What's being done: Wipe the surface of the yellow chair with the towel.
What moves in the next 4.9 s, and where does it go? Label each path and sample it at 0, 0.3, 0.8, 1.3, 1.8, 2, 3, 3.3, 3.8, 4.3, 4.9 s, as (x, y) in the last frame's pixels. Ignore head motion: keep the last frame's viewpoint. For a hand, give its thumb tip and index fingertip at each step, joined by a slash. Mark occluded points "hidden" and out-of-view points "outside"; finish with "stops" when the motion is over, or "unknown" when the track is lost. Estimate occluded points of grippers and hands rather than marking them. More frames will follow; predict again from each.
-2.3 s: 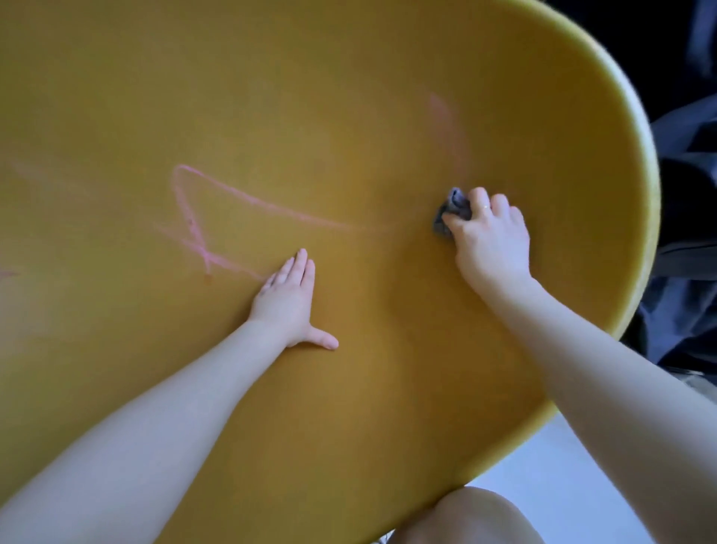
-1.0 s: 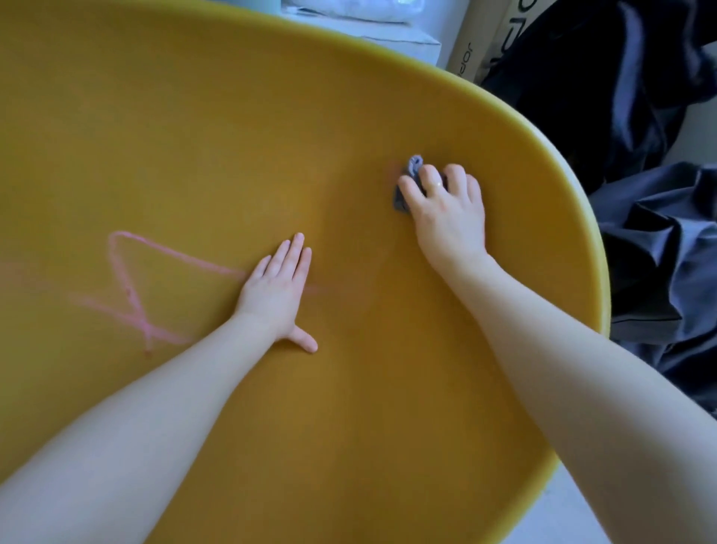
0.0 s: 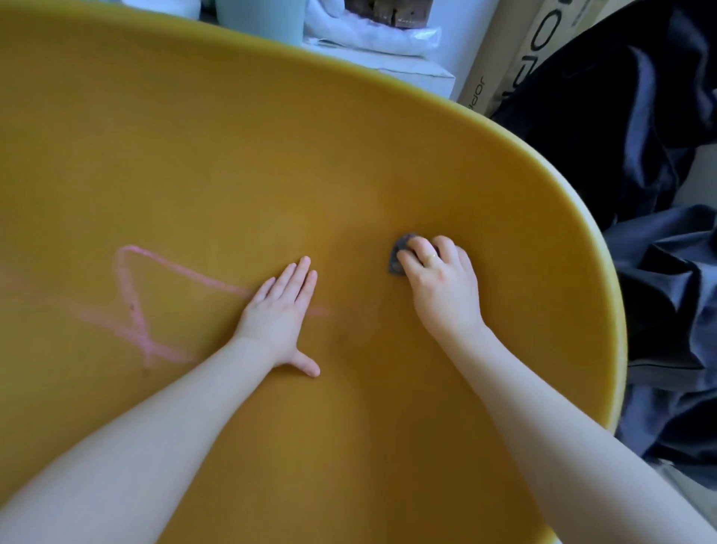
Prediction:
small gray towel: (406, 254) (410, 165) (360, 278) (318, 319) (401, 139) (303, 144) (337, 161) (304, 273) (312, 298) (356, 249) (327, 257)
left hand: (325, 370)/(315, 264) (293, 340)/(299, 233) (293, 341)/(296, 239) (294, 341)/(297, 240) (255, 233)/(266, 129) (256, 231)/(265, 128) (261, 229)/(265, 132) (255, 238)/(275, 151) (275, 270)/(285, 176) (273, 344)/(272, 241) (273, 342)/(252, 242)
right hand: (425, 256)/(412, 259) (421, 159)/(419, 166) (366, 280)/(365, 284) (329, 326)/(321, 329) (413, 157)/(407, 132) (320, 161)/(314, 144) (348, 172)/(342, 162) (316, 271)/(311, 274) (322, 304)/(309, 296) (370, 262)/(361, 246) (337, 268)/(337, 253)

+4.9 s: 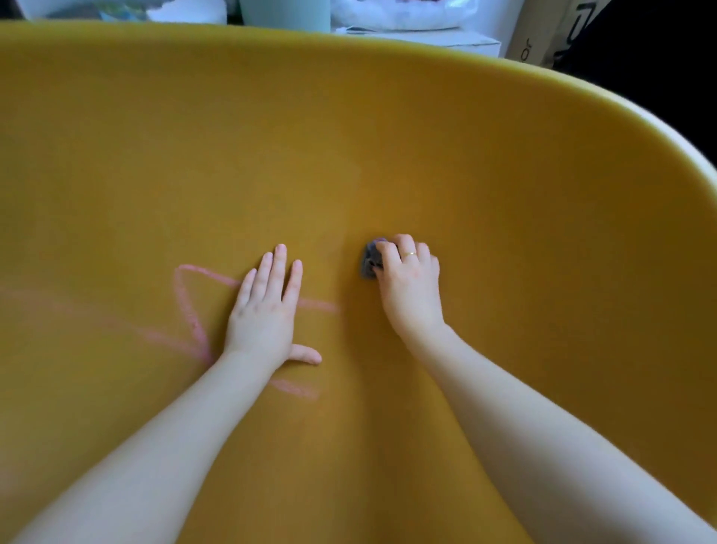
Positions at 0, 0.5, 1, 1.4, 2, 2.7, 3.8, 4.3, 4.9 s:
small gray towel: (375, 258) (362, 257) (333, 297) (277, 430) (240, 424) (243, 414) (267, 279) (365, 118) (329, 83)
left hand: (328, 353)/(297, 251) (294, 366)/(296, 257) (295, 366)/(297, 258) (269, 378)/(247, 282) (228, 437)/(147, 356) (227, 440)/(147, 359) (221, 374)/(238, 247) (168, 262)/(166, 132) (150, 296)/(163, 148)
right hand: (387, 270)/(385, 254) (387, 264)/(375, 251) (350, 300)/(345, 297) (298, 429)/(294, 423) (263, 428)/(259, 420) (268, 418)/(250, 408) (290, 284)/(276, 270) (369, 146)/(367, 115) (332, 113)/(328, 74)

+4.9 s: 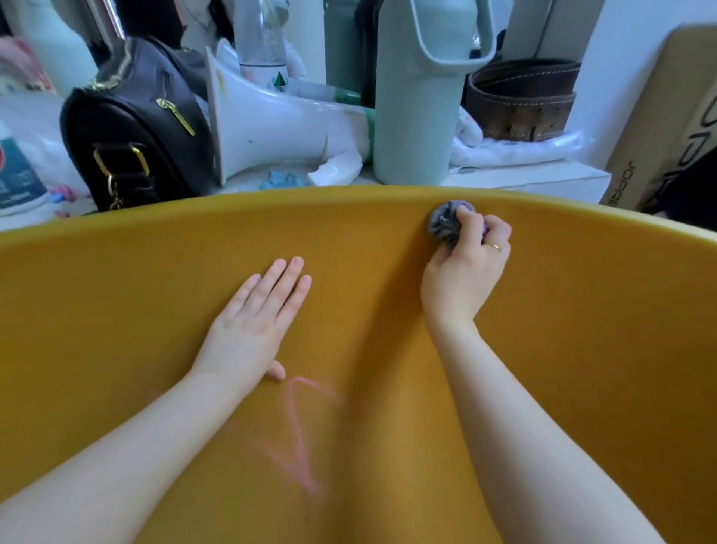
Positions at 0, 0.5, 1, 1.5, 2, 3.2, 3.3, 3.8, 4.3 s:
small gray towel: (450, 222) (429, 218) (344, 371) (323, 443) (338, 407) (344, 421) (300, 478) (349, 381) (304, 412)
left hand: (263, 404)/(298, 272) (266, 400)/(299, 270) (293, 379)/(298, 273) (279, 462)/(276, 335) (261, 527)/(249, 381) outside/(208, 465) outside/(210, 466) outside/(211, 466) outside/(211, 466)
right hand: (450, 247)/(450, 215) (440, 238)/(435, 204) (360, 374)/(346, 366) (336, 446)/(319, 433) (359, 418)/(340, 402) (359, 439)/(350, 411) (314, 492)/(301, 471) (365, 400)/(354, 372) (315, 424)/(310, 418)

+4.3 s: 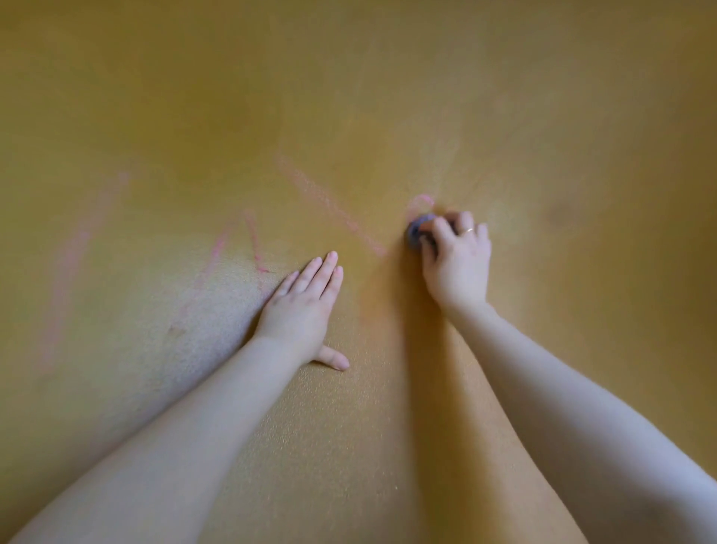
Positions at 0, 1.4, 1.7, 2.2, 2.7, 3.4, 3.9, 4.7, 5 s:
small gray towel: (422, 231) (406, 180) (337, 305) (321, 332) (440, 328) (483, 417) (470, 386) (465, 269) (541, 82)
left hand: (355, 357)/(341, 254) (327, 273)/(334, 168) (309, 301)/(303, 188) (305, 325)/(286, 218) (357, 266)/(389, 291) (378, 345)/(412, 382) (430, 361)/(455, 344) (445, 256)/(453, 258) (325, 280)/(341, 162)
right hand: (432, 243)/(427, 237) (410, 199)/(400, 190) (342, 305)/(337, 304) (327, 337)/(316, 333) (418, 326)/(422, 280) (529, 364)/(491, 362) (513, 330)/(499, 341) (470, 232)/(478, 242) (536, 119)/(545, 75)

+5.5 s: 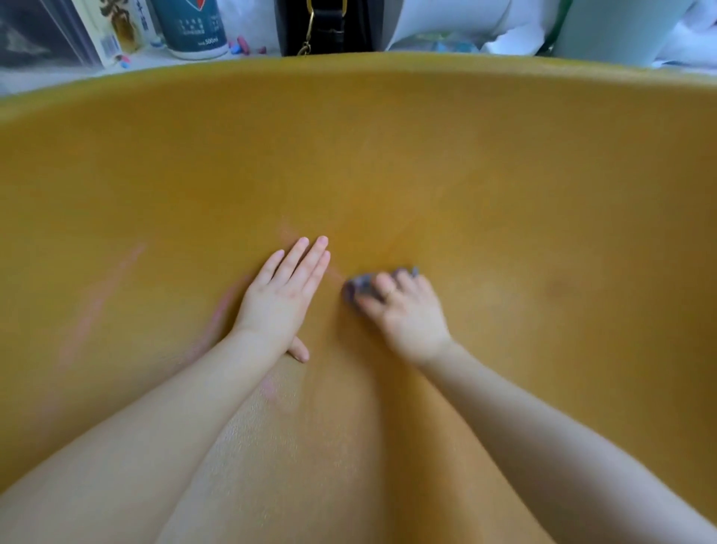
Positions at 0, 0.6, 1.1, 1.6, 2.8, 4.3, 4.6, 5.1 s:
small gray towel: (372, 288) (340, 306) (326, 352) (284, 398) (307, 318) (328, 198) (334, 130) (299, 142)
left hand: (311, 355)/(323, 244) (315, 352)/(297, 239) (308, 352)/(298, 242) (251, 438)/(249, 317) (255, 441)/(262, 321) (245, 355)/(223, 234) (214, 312)/(193, 189) (211, 315)/(169, 190)
right hand: (376, 297)/(365, 286) (351, 308)/(341, 301) (327, 362)/(316, 358) (283, 414)/(283, 396) (312, 332)/(300, 313) (333, 204)/(327, 193) (331, 155)/(321, 131) (306, 159)/(290, 139)

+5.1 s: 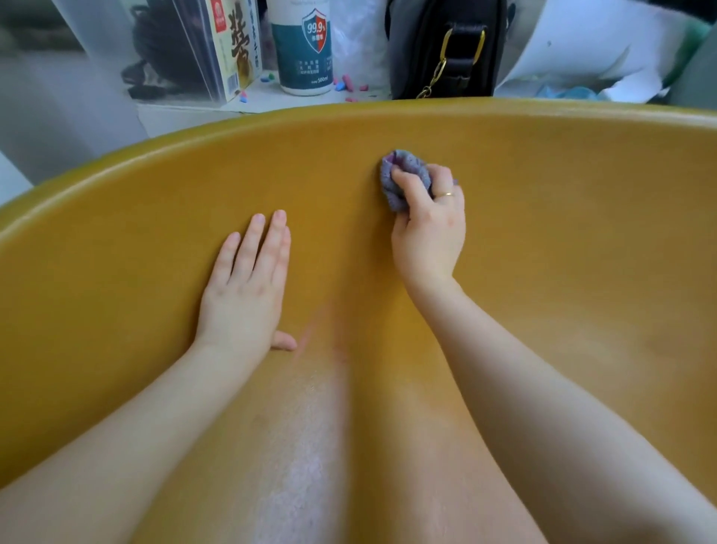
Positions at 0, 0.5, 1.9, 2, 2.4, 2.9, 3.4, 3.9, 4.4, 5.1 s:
small gray towel: (406, 179) (348, 330) (331, 404) (301, 500) (325, 370) (299, 398) (231, 500) outside (149, 484) (184, 433)
left hand: (299, 341)/(282, 219) (322, 376)/(308, 274) (271, 529)/(253, 375) (267, 539)/(250, 385) outside/(189, 416) outside/(173, 415) outside/(120, 381) outside/(130, 411) outside (136, 510)/(94, 358)
right hand: (412, 196)/(396, 175) (350, 334)/(336, 330) (340, 411)/(325, 406) (316, 516)/(295, 503) (330, 383)/(314, 372) (304, 413)/(288, 403) (241, 518)/(214, 505) outside (158, 504)/(130, 490) (191, 440)/(165, 430)

